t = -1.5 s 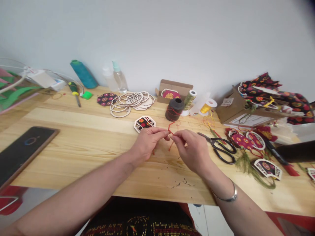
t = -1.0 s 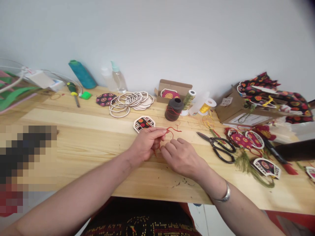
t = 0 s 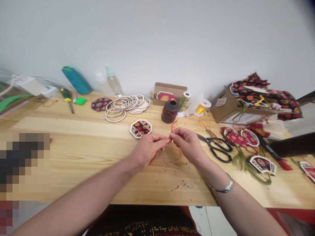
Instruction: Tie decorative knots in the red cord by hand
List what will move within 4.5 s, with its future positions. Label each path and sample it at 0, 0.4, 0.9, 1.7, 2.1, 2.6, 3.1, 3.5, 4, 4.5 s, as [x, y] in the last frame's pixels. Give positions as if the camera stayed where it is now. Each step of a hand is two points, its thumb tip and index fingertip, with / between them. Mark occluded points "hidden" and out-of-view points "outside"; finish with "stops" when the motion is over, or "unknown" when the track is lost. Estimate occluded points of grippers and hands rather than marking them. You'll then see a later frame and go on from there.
left hand: [171, 139]/[171, 142] [171, 139]/[171, 143] [169, 138]/[169, 141] [171, 145]/[172, 144] [170, 144]/[170, 144] [170, 137]/[172, 139] [170, 140]/[172, 141] [167, 136]/[169, 139] [165, 133]/[166, 135] [166, 133]/[165, 134]
right hand: [170, 134]/[172, 139] [171, 133]/[172, 138] [168, 136]/[170, 138] [175, 129]/[175, 134] [172, 132]/[174, 137] [168, 135]/[171, 139] [168, 136]/[172, 139] [171, 133]/[168, 137] [167, 143]/[168, 146] [170, 142]/[168, 144]

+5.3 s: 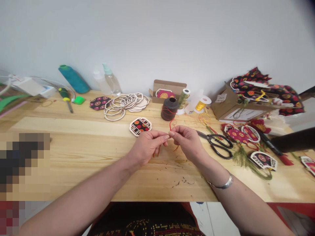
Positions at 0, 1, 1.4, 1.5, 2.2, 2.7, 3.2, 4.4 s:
left hand: [171, 136]/[171, 139] [169, 136]/[170, 137] [170, 143]/[172, 142] [171, 145]/[172, 145] [168, 136]/[172, 133] [170, 137]/[171, 139] [168, 133]/[169, 135] [167, 132]/[168, 134]
right hand: [169, 132]/[171, 135] [170, 132]/[172, 136] [173, 128]/[174, 133] [173, 127]/[174, 133] [168, 132]/[171, 136] [167, 133]/[171, 137] [171, 132]/[168, 135] [169, 129]/[163, 133]

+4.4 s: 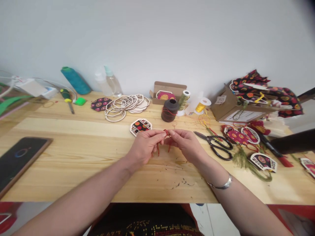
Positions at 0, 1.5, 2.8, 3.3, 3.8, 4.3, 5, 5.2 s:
left hand: [167, 133]/[168, 135] [171, 144]/[174, 145] [169, 138]/[172, 139] [169, 138]/[171, 138] [166, 133]/[166, 134] [165, 133]/[164, 134] [168, 136]/[168, 141] [169, 137]/[169, 142]
right hand: [169, 131]/[163, 134] [174, 131]/[174, 135] [168, 134]/[172, 137] [168, 134]/[169, 137] [171, 135]/[174, 140] [162, 154]/[163, 155] [168, 134]/[170, 137] [170, 133]/[172, 137]

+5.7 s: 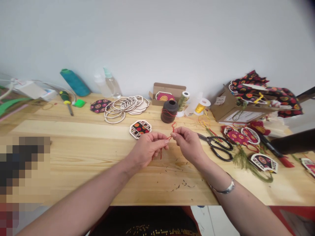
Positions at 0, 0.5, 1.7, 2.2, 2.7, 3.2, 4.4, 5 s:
left hand: [170, 141]/[168, 142] [168, 144]/[172, 142] [160, 138]/[163, 130] [169, 139]/[172, 137] [170, 140]/[171, 141] [169, 141]/[172, 141] [169, 140]/[171, 142] [165, 135]/[167, 137]

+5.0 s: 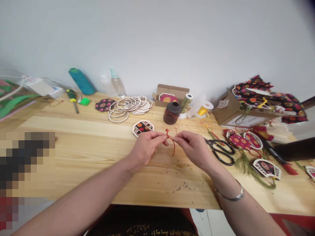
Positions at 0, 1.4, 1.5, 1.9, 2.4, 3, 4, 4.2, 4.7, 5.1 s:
left hand: [168, 135]/[169, 137] [173, 140]/[172, 144] [173, 141]/[172, 144] [173, 141]/[172, 143] [172, 141]/[173, 142] [171, 138]/[171, 140] [168, 139]/[168, 138] [175, 146]/[176, 137] [172, 140]/[173, 144] [174, 141]/[175, 143]

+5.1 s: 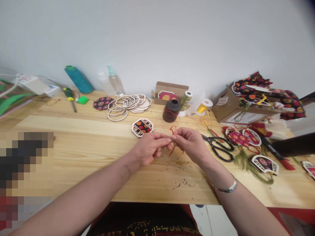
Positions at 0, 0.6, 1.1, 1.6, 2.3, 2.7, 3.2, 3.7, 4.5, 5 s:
red cord: [172, 137] [169, 133] [166, 134] [171, 137] [173, 136] [172, 135] [171, 135] [170, 136] [167, 140] [174, 134]
left hand: [173, 139]/[174, 141] [168, 131]/[168, 134] [167, 132]/[166, 137] [171, 137]/[172, 141] [173, 138]/[172, 142] [171, 137]/[171, 141] [172, 138]/[171, 143] [171, 133]/[174, 139] [167, 132]/[168, 136] [175, 144]/[173, 148]
right hand: [170, 136]/[173, 139] [174, 134]/[174, 139] [166, 148]/[164, 149] [170, 134]/[172, 137] [172, 133]/[175, 138] [172, 131]/[169, 138] [170, 135]/[171, 138] [171, 136]/[171, 142] [169, 137]/[169, 142] [174, 130]/[175, 135]

